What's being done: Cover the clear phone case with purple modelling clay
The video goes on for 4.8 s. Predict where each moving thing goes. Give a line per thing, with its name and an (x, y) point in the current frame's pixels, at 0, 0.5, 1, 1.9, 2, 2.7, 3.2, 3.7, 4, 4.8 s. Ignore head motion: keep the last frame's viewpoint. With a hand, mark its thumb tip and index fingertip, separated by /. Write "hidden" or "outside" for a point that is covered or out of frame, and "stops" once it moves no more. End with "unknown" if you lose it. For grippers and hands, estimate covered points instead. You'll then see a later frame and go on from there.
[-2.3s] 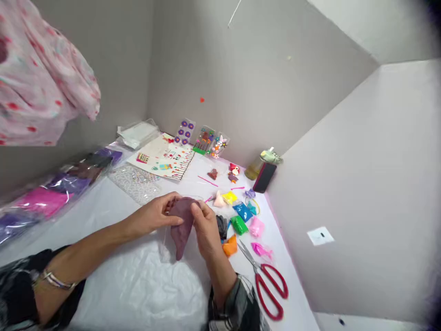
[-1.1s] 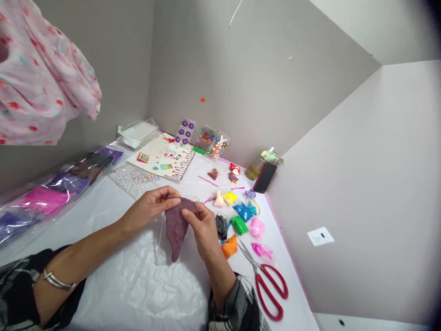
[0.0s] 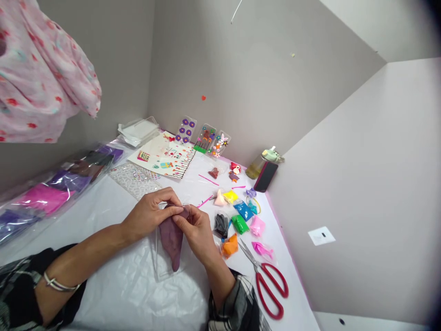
clear phone case with purple clay: (170, 241) (169, 243) (171, 242) (170, 245) (170, 245) (172, 239) (176, 232) (175, 235) stops
left hand: (184, 207)/(179, 214) (185, 207)/(181, 213) (185, 209)/(181, 213) (186, 212)/(179, 216) (186, 212)/(181, 213) (185, 205)/(182, 204) (179, 196)/(180, 197) (180, 197)/(176, 201) (178, 193)/(175, 196) (180, 196)/(181, 201)
right hand: (173, 216)/(177, 220) (172, 219)/(175, 222) (171, 217)/(172, 220) (169, 221)/(169, 222) (169, 221)/(169, 221) (174, 216)/(174, 216) (181, 210)/(183, 215) (177, 214)/(179, 217) stops

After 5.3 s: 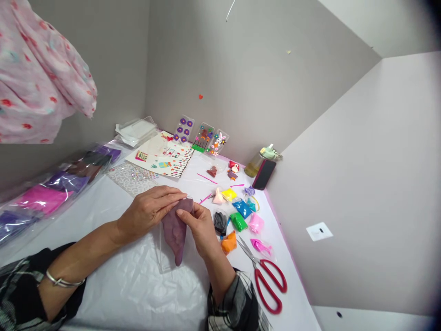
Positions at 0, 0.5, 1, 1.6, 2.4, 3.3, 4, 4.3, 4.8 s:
clear phone case with purple clay: (174, 234) (175, 233) (173, 234) (170, 238) (169, 242) (170, 241) (168, 242) (169, 241) (171, 237)
left hand: (176, 201)/(187, 196) (175, 204)/(185, 202) (180, 202)/(185, 199) (178, 199)/(176, 205) (174, 201)/(173, 205) (176, 199)/(175, 204) (174, 196)/(171, 203) (177, 202)/(172, 202) (172, 191)/(177, 197)
right hand: (178, 211)/(180, 215) (179, 211)/(180, 214) (177, 213)/(180, 216) (172, 217)/(174, 222) (170, 220)/(173, 225) (170, 219)/(174, 224) (168, 220)/(175, 226) (169, 218)/(173, 223) (172, 217)/(174, 219)

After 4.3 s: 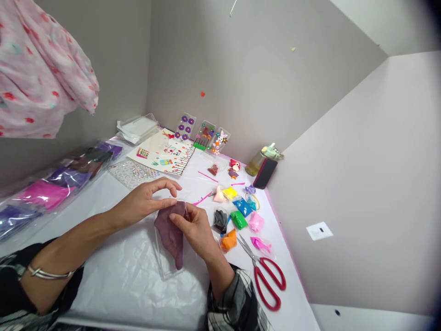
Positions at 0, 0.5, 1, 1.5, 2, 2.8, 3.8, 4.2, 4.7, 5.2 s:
left hand: (178, 199)/(174, 199) (173, 188)/(178, 194) (178, 194)/(175, 199) (178, 190)/(178, 203) (181, 196)/(178, 205) (177, 198)/(183, 204) (180, 199)/(177, 208) (180, 201)/(178, 207) (177, 190)/(179, 205) (175, 200)/(175, 205)

